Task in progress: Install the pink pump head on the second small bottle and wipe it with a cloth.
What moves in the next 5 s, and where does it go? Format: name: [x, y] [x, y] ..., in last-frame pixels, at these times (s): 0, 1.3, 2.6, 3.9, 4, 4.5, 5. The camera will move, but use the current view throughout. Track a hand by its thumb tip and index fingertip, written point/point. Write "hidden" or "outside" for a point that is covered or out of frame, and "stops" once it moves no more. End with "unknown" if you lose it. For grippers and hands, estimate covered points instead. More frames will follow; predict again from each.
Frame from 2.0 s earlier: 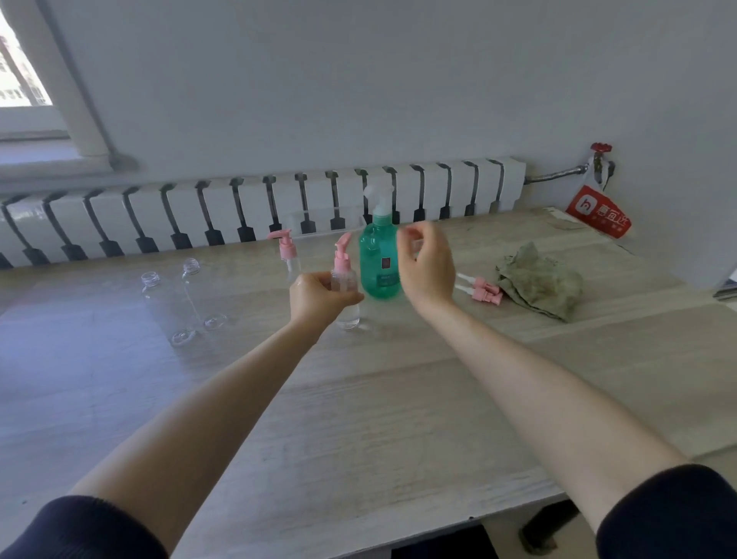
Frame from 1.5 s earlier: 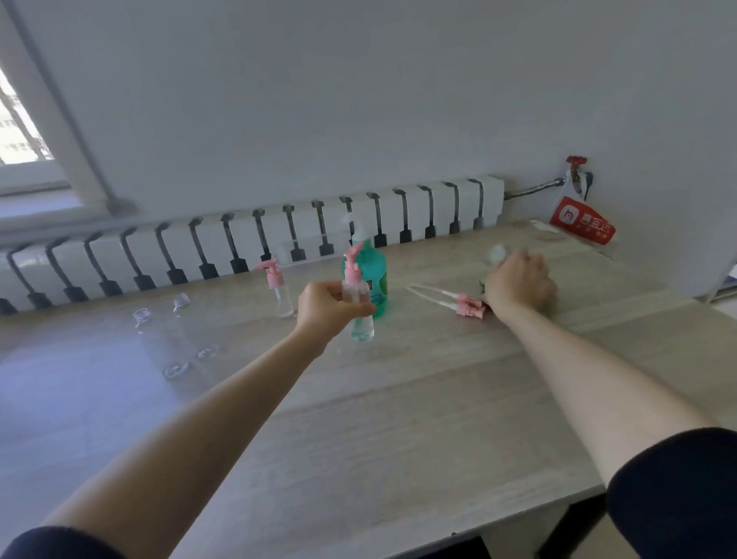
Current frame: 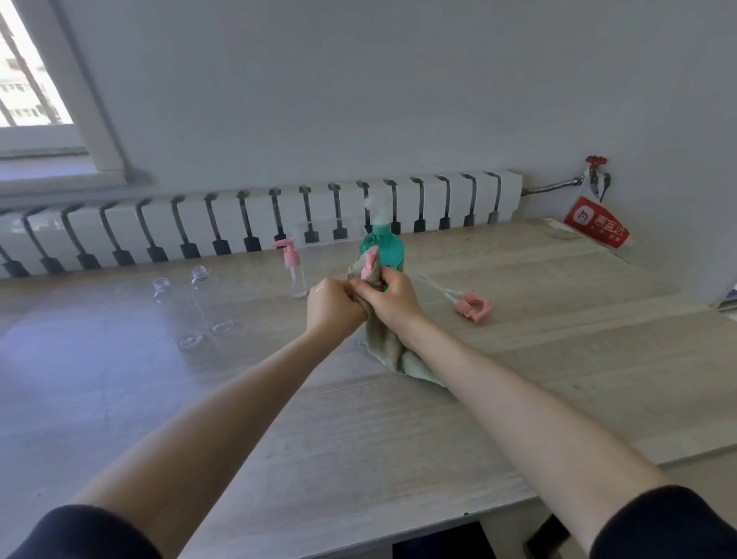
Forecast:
small clear bottle with pink pump: [366, 288] [348, 303] [355, 302] [356, 296] [358, 302] [374, 313] [380, 313]
olive green cloth: [389, 340] [386, 380] [391, 374] [377, 280] [371, 286] [402, 346] [426, 314]
left hand: [353, 302]/[355, 314] [358, 334]/[357, 316] [365, 315]/[364, 293] [371, 321]/[367, 307] [370, 325]/[373, 309] [358, 323]/[364, 277] [386, 266]/[380, 266]
right hand: [352, 278]/[352, 276] [347, 306]/[337, 276] [371, 300]/[361, 307] [379, 261]/[373, 255] [357, 283]/[350, 275] [360, 336]/[371, 299] [417, 280]/[412, 280]

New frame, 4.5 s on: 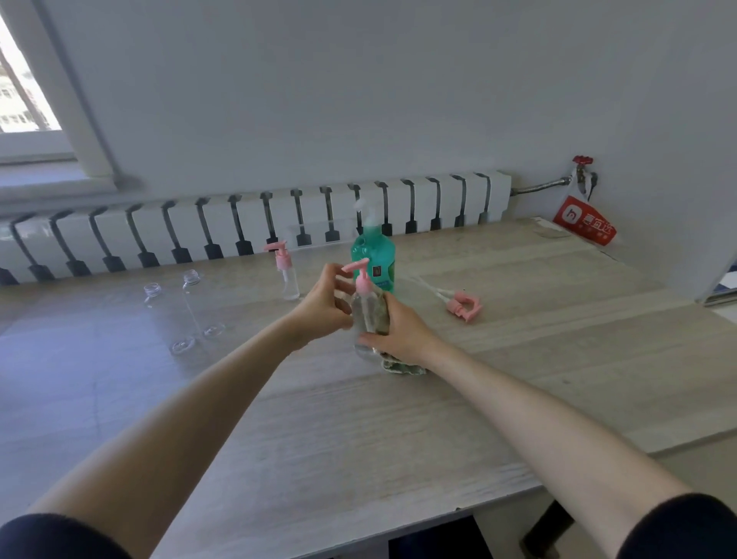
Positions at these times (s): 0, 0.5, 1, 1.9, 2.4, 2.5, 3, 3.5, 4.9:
small clear bottle with pink pump: [366, 313] [372, 313] [370, 310] [340, 292] [338, 298] [337, 297] [318, 294] [272, 252] [245, 273]
olive green cloth: [394, 346] [418, 314] [397, 299] [368, 362] [490, 314] [496, 309] [480, 289] stops
small clear open bottle: [204, 304] [204, 304] [204, 304] [204, 304] [204, 304] [204, 304] [204, 304] [204, 304] [212, 286]
left hand: [350, 323]/[355, 278] [376, 267]/[370, 267] [375, 272]/[376, 266] [336, 251]/[338, 259] [332, 256]/[335, 264] [332, 257]/[335, 264] [304, 257]/[313, 265] [250, 222]/[239, 203] [215, 293]/[206, 275]
right hand: [353, 336]/[363, 300] [407, 280]/[403, 280] [406, 265]/[396, 263] [386, 344]/[367, 356] [478, 282]/[488, 266] [467, 299]/[476, 294] [350, 235]/[347, 235] [260, 243]/[265, 241] [241, 230]/[253, 220]

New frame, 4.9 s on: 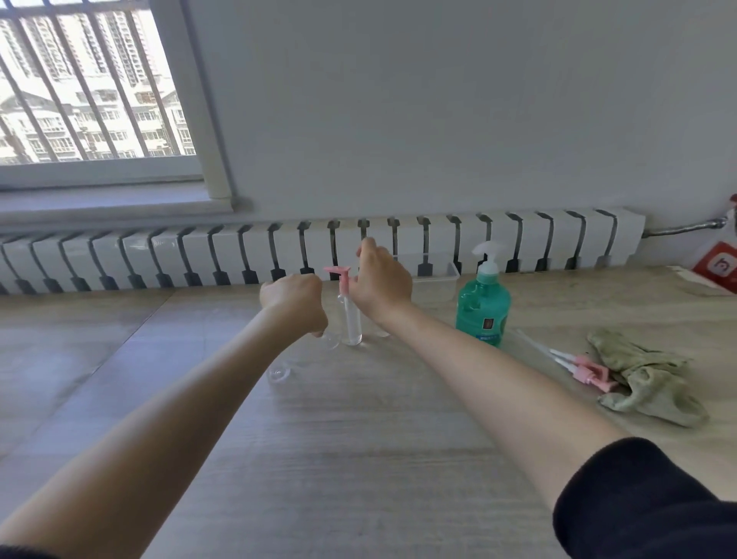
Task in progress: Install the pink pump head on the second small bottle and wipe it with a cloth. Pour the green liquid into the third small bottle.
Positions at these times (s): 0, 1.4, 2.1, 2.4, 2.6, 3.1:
small clear open bottle: [319, 325] [449, 319] [455, 314] [458, 307] stops
green liquid pump bottle: [483, 307] [482, 343] stops
left hand: [318, 328]/[311, 308] [465, 313]/[450, 288] [474, 317]/[462, 291] [481, 306]/[460, 283] [479, 307]/[458, 281] [471, 309]/[457, 278]
right hand: [349, 267]/[361, 256] [485, 252]/[475, 270] [484, 242]/[461, 244] [482, 241]/[465, 245] [479, 250]/[466, 250] [480, 259]/[474, 258]

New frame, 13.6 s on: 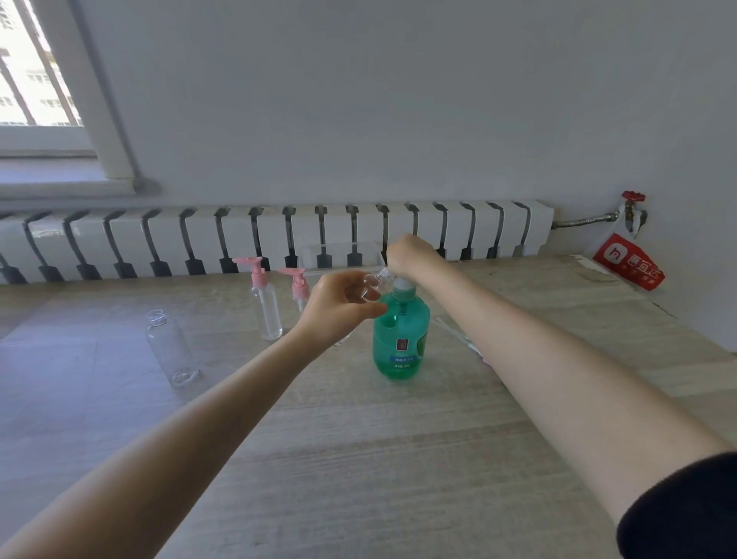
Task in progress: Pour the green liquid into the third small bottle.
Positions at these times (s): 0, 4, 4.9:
right hand: [395, 260]/[399, 270] [395, 253]/[410, 237] unknown

